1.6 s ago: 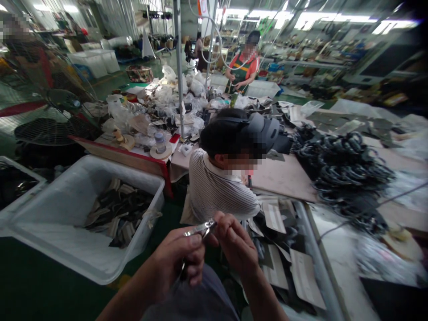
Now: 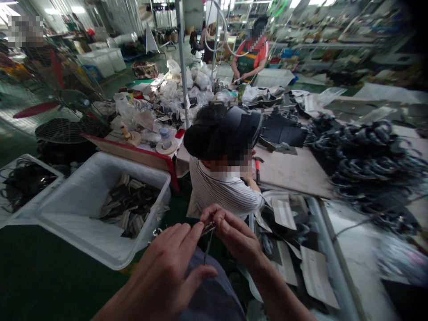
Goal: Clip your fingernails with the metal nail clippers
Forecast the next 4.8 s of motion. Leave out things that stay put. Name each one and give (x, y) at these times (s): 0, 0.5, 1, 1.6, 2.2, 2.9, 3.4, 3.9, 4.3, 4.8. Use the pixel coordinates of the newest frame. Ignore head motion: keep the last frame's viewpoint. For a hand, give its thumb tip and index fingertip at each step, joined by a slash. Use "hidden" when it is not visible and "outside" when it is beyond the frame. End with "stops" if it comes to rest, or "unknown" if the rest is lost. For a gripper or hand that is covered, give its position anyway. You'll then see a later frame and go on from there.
metal nail clippers with keyring: (205, 233) (203, 231) (199, 229) (189, 227) (190, 229) (189, 237) (183, 234) (181, 229) (175, 226) (178, 226)
left hand: (215, 267)/(207, 226) (212, 266)/(205, 228) (206, 263)/(201, 226) (187, 249)/(194, 229) (184, 243)/(194, 228) (174, 247)/(188, 233) (182, 252)/(187, 234) (176, 245)/(183, 228) (169, 241)/(170, 222) (175, 238)/(175, 220)
right hand: (222, 222)/(217, 231) (220, 222)/(215, 232) (215, 222)/(212, 232) (205, 220)/(202, 230) (206, 220)/(203, 229) (208, 220)/(204, 230) (211, 215)/(207, 228) (217, 211)/(210, 224) (219, 207)/(217, 223) (226, 202)/(220, 213)

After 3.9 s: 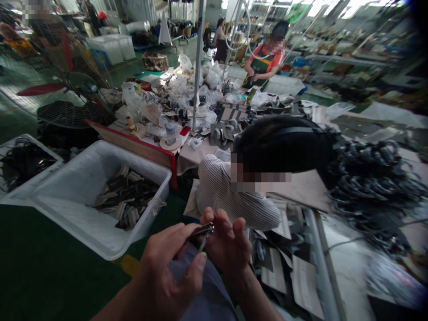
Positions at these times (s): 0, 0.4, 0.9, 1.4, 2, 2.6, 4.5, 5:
metal nail clippers with keyring: (201, 234) (191, 228) (193, 228) (200, 227) (203, 229) (206, 231) hidden hidden
left hand: (195, 250)/(203, 233) (185, 243)/(185, 223) (191, 241)/(189, 221) (198, 235)/(199, 220) (202, 239)/(202, 223) (208, 237)/(209, 224) unknown
right hand: (235, 217)/(225, 229) (237, 213)/(231, 229) (244, 209)/(235, 218) (236, 220)/(239, 215) (230, 218)/(236, 219) (244, 219)/(245, 210) unknown

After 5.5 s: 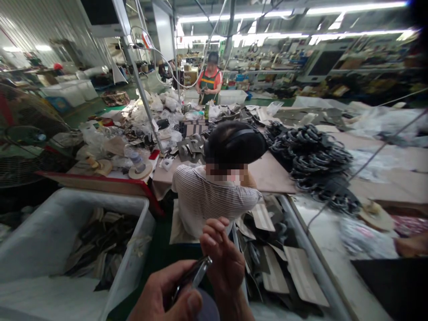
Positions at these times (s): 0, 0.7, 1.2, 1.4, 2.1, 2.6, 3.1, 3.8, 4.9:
metal nail clippers with keyring: hidden (169, 250) (154, 243) (149, 241) (142, 240) (111, 234) (107, 240) (106, 241) (99, 235)
right hand: (225, 238)/(225, 224) (213, 231)/(210, 236) (208, 223)/(209, 225) (203, 222)/(206, 224) (194, 219)/(195, 220) (173, 223)/(179, 216) (165, 225)/(169, 220) (161, 226)/(165, 223) (97, 295)/(89, 290)

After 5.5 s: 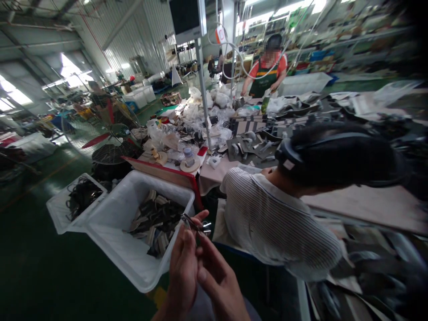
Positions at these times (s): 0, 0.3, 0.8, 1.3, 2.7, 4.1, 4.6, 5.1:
metal nail clippers with keyring: (191, 226) (189, 233) (186, 245) (182, 260) (178, 233) (165, 247) (189, 241) (197, 239)

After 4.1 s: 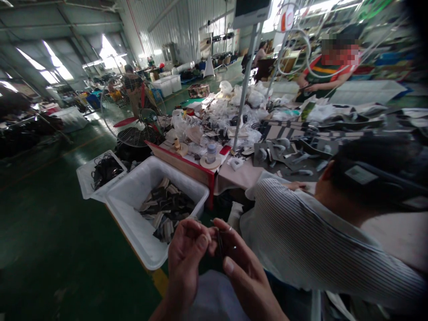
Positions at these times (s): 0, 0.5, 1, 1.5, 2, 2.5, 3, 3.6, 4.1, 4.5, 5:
metal nail clippers with keyring: (220, 245) (248, 246) (256, 246) (265, 247) (261, 243) (258, 245) (261, 247) (270, 249) (272, 254) (275, 261) (294, 252)
left hand: (205, 235)/(201, 233) (218, 237)/(213, 229) (233, 237)/(225, 230) (239, 241)/(230, 234) (241, 235)/(229, 229) (239, 236)/(227, 230) (243, 240)/(230, 233) (252, 241)/(235, 236) (256, 244)/(237, 237) (260, 249)/(239, 241) (255, 253)/(240, 243)
right hand: (226, 258)/(219, 226) (251, 255)/(262, 234) (264, 258)/(260, 228) (266, 265)/(279, 241) (267, 265)/(276, 240) (264, 264)/(274, 239) (266, 265)/(276, 241) (276, 268)/(286, 243) (278, 270)/(289, 251) (283, 273)/(294, 260) (304, 267)/(312, 245)

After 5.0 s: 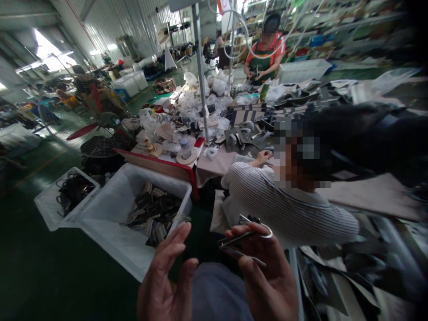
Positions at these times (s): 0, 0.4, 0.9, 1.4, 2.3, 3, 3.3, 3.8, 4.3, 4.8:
metal nail clippers with keyring: (236, 241) (249, 244) (249, 239) (252, 237) (246, 231) (245, 230) (245, 229) (245, 231) (241, 233) (237, 232)
left hand: (196, 256)/(180, 250) (217, 276)/(225, 260) (220, 271)/(230, 252) (219, 272)/(232, 250) (215, 264)/(226, 244) (212, 264)/(225, 243) (213, 266)/(225, 245) (216, 269)/(226, 246) (216, 271)/(224, 246) (213, 271)/(222, 247)
right hand: (244, 254)/(251, 228) (252, 259)/(266, 233) (253, 252)/(265, 233) (256, 249)/(269, 232) (251, 240)/(260, 224) (252, 235)/(256, 221) (253, 234)/(256, 219) (251, 233)/(254, 221) (244, 232)/(249, 223) (242, 229)/(244, 222)

